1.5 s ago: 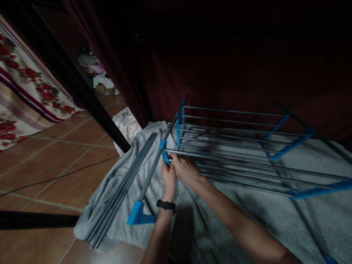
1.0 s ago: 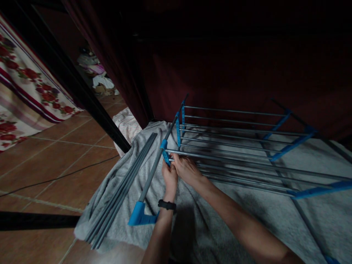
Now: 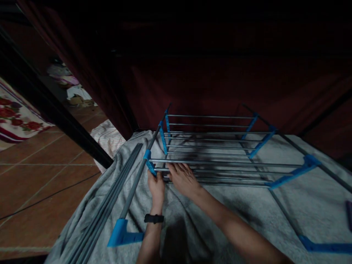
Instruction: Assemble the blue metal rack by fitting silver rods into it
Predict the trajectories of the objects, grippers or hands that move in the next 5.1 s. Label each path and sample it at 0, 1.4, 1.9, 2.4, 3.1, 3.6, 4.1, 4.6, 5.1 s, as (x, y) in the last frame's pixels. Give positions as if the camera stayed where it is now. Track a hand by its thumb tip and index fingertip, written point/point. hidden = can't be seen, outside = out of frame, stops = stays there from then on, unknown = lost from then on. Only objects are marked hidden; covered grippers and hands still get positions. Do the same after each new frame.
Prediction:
left hand: (160, 171)/(157, 167) (177, 179)/(177, 167) (176, 175)/(181, 164) (174, 175)/(177, 164) (175, 175)/(179, 163) (174, 174)/(178, 164) (200, 183)/(210, 173) (259, 178)/(269, 171) (264, 175)/(273, 169)
right hand: (169, 176)/(166, 166) (185, 173)/(181, 171) (210, 183)/(203, 173) (286, 178)/(294, 172) (290, 174)/(286, 175) stops

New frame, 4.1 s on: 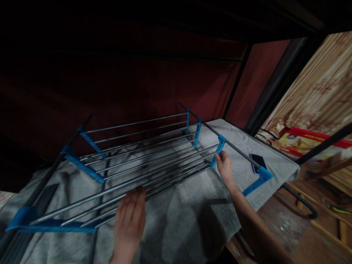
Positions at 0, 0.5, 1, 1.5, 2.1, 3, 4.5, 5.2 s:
blue and silver metal rack: (149, 166) (153, 165) (155, 164) (155, 163) (155, 163) (157, 162) (155, 166) (150, 167)
left hand: (141, 206)/(146, 190) (196, 169)/(202, 160) (200, 164)/(205, 156) (199, 164)/(205, 156) (200, 164)/(204, 156) (202, 155)/(205, 147) (175, 163)/(177, 158) (97, 215)/(95, 210)
right hand: (216, 154)/(215, 156) (216, 153)/(215, 157) (216, 154)/(215, 155) (216, 154)/(215, 156) (215, 154)/(214, 156) (218, 148)/(216, 145) (216, 158)/(220, 148) (179, 169)/(170, 162)

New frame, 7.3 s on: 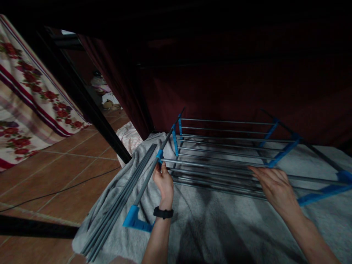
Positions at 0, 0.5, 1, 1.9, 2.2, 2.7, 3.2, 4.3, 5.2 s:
blue and silver metal rack: (224, 161) (224, 161) (224, 161) (224, 161) (223, 160) (224, 160) (223, 161) (222, 161) (217, 158)
left hand: (164, 162)/(163, 158) (164, 162)/(163, 158) (163, 162)/(163, 158) (162, 162)/(163, 158) (162, 162)/(161, 158) (162, 162)/(161, 156) (175, 163)/(174, 157) (136, 140)/(138, 138) (174, 126)/(176, 130)
right hand: (257, 179)/(248, 168) (258, 179)/(248, 167) (259, 178)/(248, 167) (258, 178)/(246, 167) (258, 177)/(246, 167) (256, 177)/(245, 167) (254, 175)/(244, 168) (204, 140)/(200, 137) (205, 136)/(199, 133)

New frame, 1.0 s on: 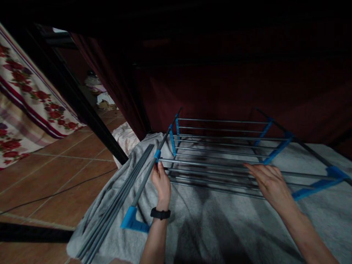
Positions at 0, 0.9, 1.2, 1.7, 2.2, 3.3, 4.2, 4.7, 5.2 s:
left hand: (160, 162)/(160, 158) (159, 162)/(160, 158) (159, 162)/(158, 158) (159, 162)/(158, 156) (172, 162)/(171, 157) (133, 140)/(134, 138) (171, 126)/(173, 129) stops
right hand: (254, 176)/(243, 165) (254, 176)/(242, 165) (253, 175)/(242, 165) (251, 174)/(241, 165) (249, 173)/(240, 166) (201, 139)/(197, 137) (202, 135)/(196, 132) stops

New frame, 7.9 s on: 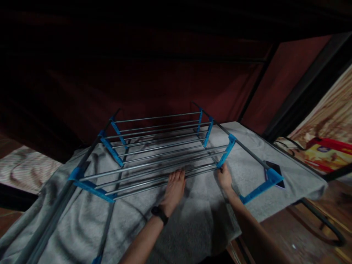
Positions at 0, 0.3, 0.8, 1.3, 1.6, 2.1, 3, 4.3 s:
left hand: (184, 180)/(185, 173) (200, 170)/(202, 168) (203, 167)/(205, 165) (205, 167)/(206, 164) (198, 170)/(202, 167) (181, 176)/(186, 171) (118, 191)/(116, 194) (115, 193)/(102, 198)

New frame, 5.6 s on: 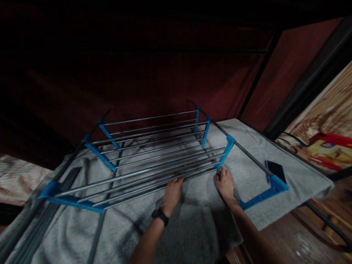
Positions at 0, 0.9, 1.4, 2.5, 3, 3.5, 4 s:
left hand: (182, 184)/(186, 180) (180, 184)/(186, 179) (179, 186)/(183, 179) (196, 159)/(200, 155) (199, 156)/(202, 151) stops
right hand: (219, 176)/(221, 167) (219, 176)/(220, 167) (219, 176)/(220, 167) (225, 153)/(226, 144) (225, 153)/(226, 145) unknown

